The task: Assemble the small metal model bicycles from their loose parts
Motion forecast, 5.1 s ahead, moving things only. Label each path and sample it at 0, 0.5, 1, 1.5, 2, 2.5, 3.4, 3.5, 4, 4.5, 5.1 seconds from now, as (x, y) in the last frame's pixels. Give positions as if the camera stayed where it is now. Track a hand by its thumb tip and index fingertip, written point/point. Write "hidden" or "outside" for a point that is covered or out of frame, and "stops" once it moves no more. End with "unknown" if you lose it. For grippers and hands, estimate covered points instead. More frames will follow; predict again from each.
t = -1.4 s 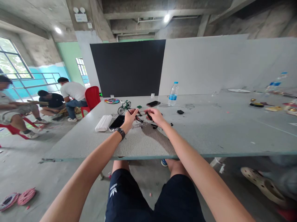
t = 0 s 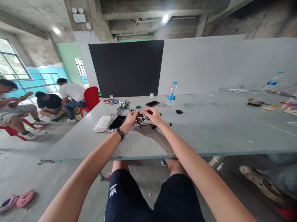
left hand: (139, 109)/(141, 114) (142, 111)/(143, 115) (143, 112)/(142, 112) (143, 112)/(143, 112) (142, 111)/(143, 112) (141, 110)/(142, 112) (140, 111)/(141, 113) (141, 111)/(141, 113) (142, 112)/(142, 114) (141, 110)/(142, 115) (143, 116)/(144, 115)

